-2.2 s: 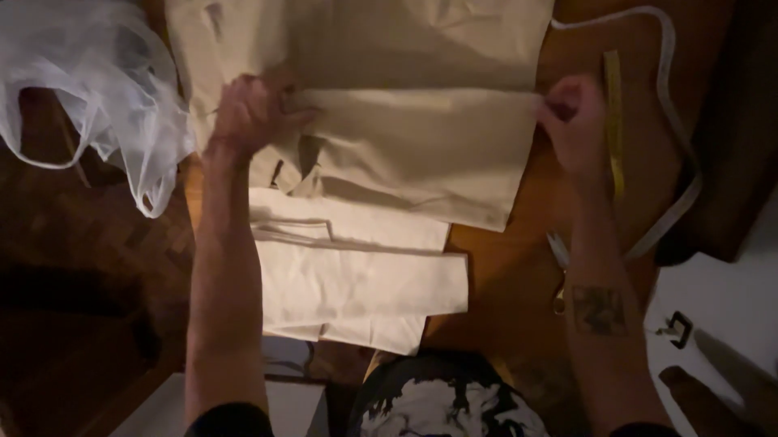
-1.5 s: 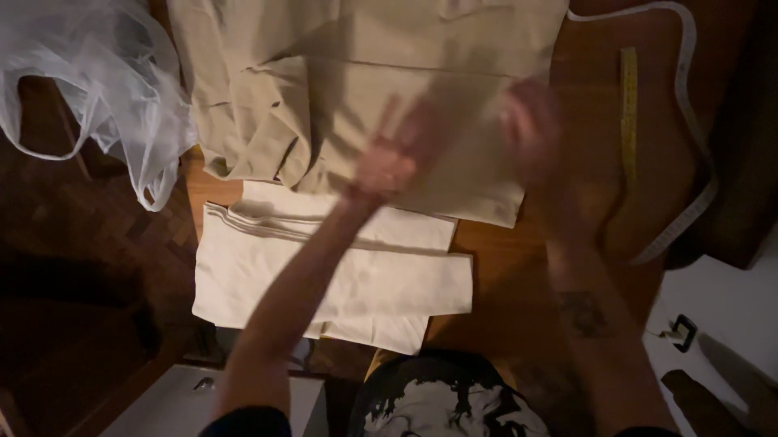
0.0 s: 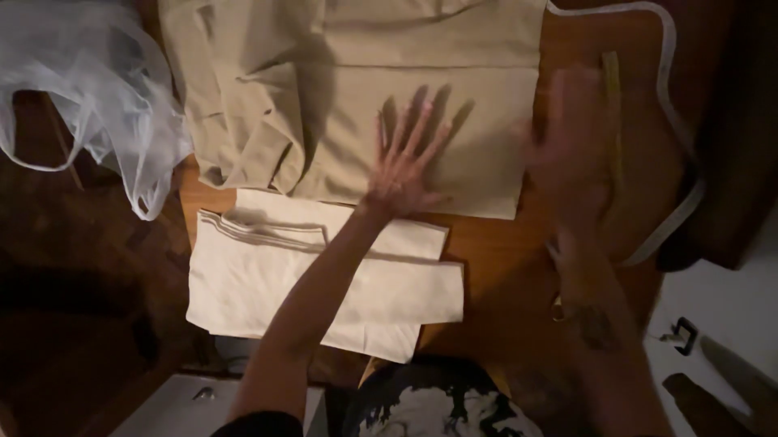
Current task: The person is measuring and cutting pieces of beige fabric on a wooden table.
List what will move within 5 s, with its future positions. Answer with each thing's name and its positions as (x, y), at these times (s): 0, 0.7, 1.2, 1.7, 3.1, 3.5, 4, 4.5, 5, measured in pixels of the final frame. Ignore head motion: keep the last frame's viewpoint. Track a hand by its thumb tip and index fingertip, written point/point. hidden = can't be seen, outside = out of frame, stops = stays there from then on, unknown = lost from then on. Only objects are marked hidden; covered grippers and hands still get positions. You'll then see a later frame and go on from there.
yellow and white measuring tape: (613, 115) (504, 167) (485, 175) (482, 174) (486, 160) stops
left hand: (456, 195)/(449, 117) (496, 158)/(503, 142) (487, 135)/(491, 105) (487, 138)/(494, 107) (490, 198)/(495, 129) (489, 191)/(496, 132) (494, 201)/(489, 140) (490, 206)/(487, 143) (487, 207)/(488, 144)
right hand: (520, 122)/(569, 76) (505, 182)/(513, 173) (479, 225)/(494, 215) (467, 233)/(483, 229) (539, 277)/(555, 265) (519, 279)/(531, 268) (469, 240)/(478, 223) (549, 280)/(559, 271) (552, 303)/(574, 293)

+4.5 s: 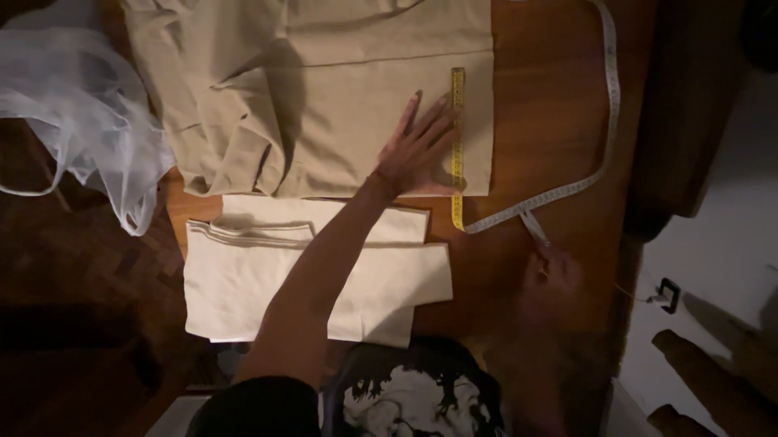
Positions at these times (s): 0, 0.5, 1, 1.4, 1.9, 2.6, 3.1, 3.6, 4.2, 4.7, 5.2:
gold-handled scissors: (543, 245) (546, 251) (522, 285) (489, 277) (477, 255) (471, 246) (475, 240) (472, 243) (471, 257) (477, 255) (476, 248)
left hand: (464, 190)/(455, 129) (463, 192)/(456, 130) (464, 196)/(456, 133) (463, 194)/(458, 134) (466, 190)/(459, 124) (464, 196)/(460, 120) (464, 196)/(459, 124) (467, 212)/(467, 183) (456, 217)/(459, 202) (460, 226)/(465, 213) (461, 226)/(465, 214)
right hand: (532, 257)/(541, 247) (540, 282)/(560, 269) (513, 297)/(507, 291) (479, 290)/(472, 284) (474, 265)/(465, 275) (464, 262)/(462, 271) (464, 259)/(465, 265) (461, 267)/(461, 268) (472, 276)/(464, 287) (467, 287)/(469, 275) (473, 270)/(467, 281)

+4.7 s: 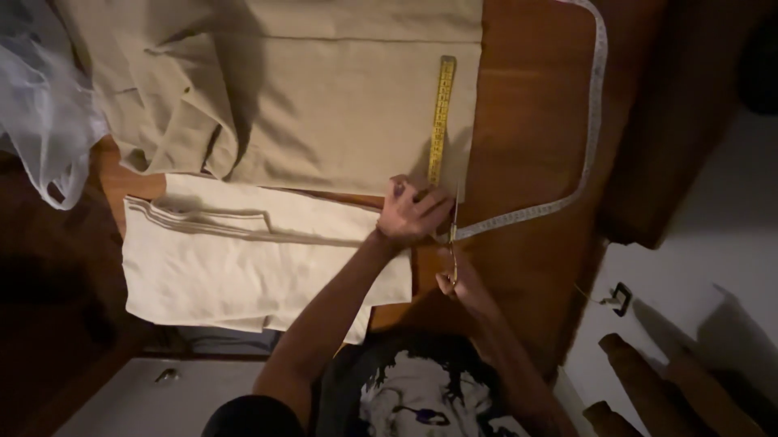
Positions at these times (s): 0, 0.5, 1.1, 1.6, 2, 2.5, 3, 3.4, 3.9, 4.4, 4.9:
gold-handled scissors: (452, 240) (453, 233) (456, 233) (457, 230) (457, 229) (456, 225) (454, 216) (455, 231) (455, 237) (454, 228) (449, 217)
left hand: (442, 210)/(449, 197) (442, 210)/(448, 198) (441, 211)/(449, 200) (442, 213)/(448, 200) (442, 212)/(448, 201) (440, 219)/(448, 201) (444, 217)/(450, 190) (446, 224)/(449, 202) (446, 218)/(445, 188) (446, 226)/(446, 195) (435, 224)/(444, 198)
right hand: (439, 272)/(442, 260) (448, 255)/(441, 265) (450, 252)/(442, 261) (448, 268)/(443, 251) (444, 267)/(444, 256) (450, 240)/(442, 255) (445, 244)/(441, 247) (454, 245)/(445, 263) (456, 253)/(443, 273) (450, 242)/(443, 259) (440, 240)/(432, 235)

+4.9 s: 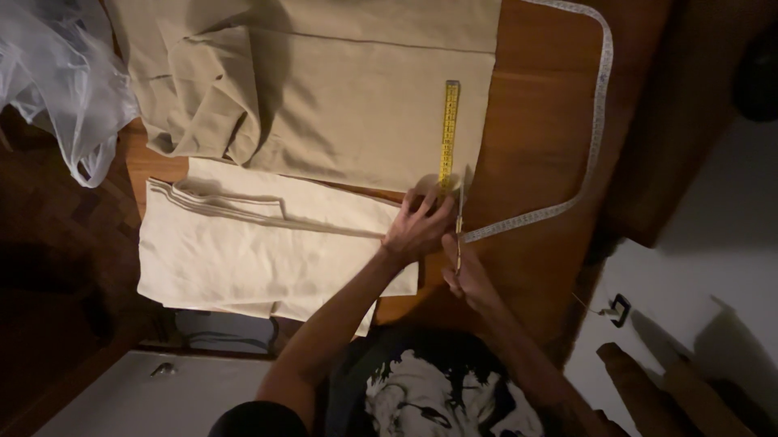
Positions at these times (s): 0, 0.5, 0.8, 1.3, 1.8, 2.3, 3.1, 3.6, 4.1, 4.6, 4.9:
gold-handled scissors: (459, 225) (462, 221) (463, 218) (466, 212) (468, 211) (470, 199) (471, 189) (470, 178) (473, 173) (474, 163) (475, 153)
left hand: (446, 231)/(456, 205) (447, 230)/(453, 206) (449, 236)/(453, 208) (453, 238)/(456, 208) (453, 233)/(455, 208) (457, 237)/(458, 211) (458, 239)/(460, 207) (458, 232)/(459, 204) (461, 230)/(457, 205) stops
right hand: (450, 246)/(442, 241) (453, 246)/(446, 235) (453, 234)/(448, 247) (454, 230)/(452, 243) (454, 224)/(449, 235) (460, 211)/(449, 225) (463, 201)/(450, 217) (459, 192)/(447, 205) (459, 184)/(447, 197) (462, 172)/(451, 188) (464, 163)/(454, 183)

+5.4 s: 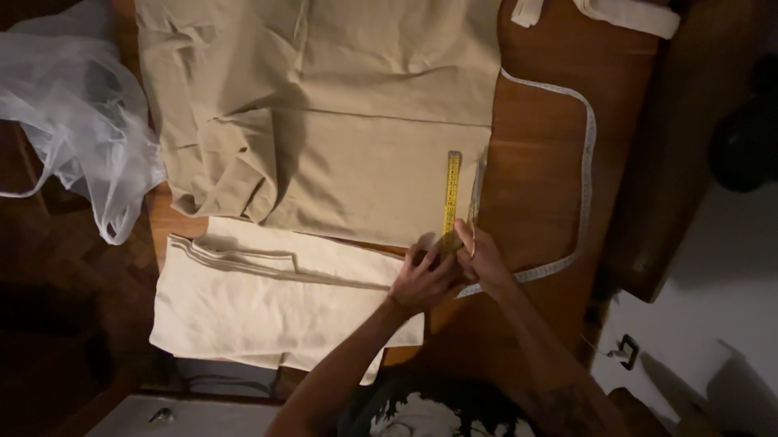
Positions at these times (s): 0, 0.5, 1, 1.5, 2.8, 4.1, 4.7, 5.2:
gold-handled scissors: (473, 214) (473, 206) (475, 190) (477, 185) (473, 170) (477, 151) (474, 132) (520, 141)
left hand: (462, 286)/(463, 263) (463, 285)/(466, 262) (460, 275)/(463, 249) (462, 273)/(466, 247) (460, 272)/(462, 240) stops
right hand: (461, 221)/(454, 238) (461, 215)/(455, 234) (462, 201)/(462, 227) (464, 193)/(463, 222) (461, 178)/(452, 200) (463, 158)/(466, 182) (463, 143)/(455, 169) (514, 144)/(486, 161)

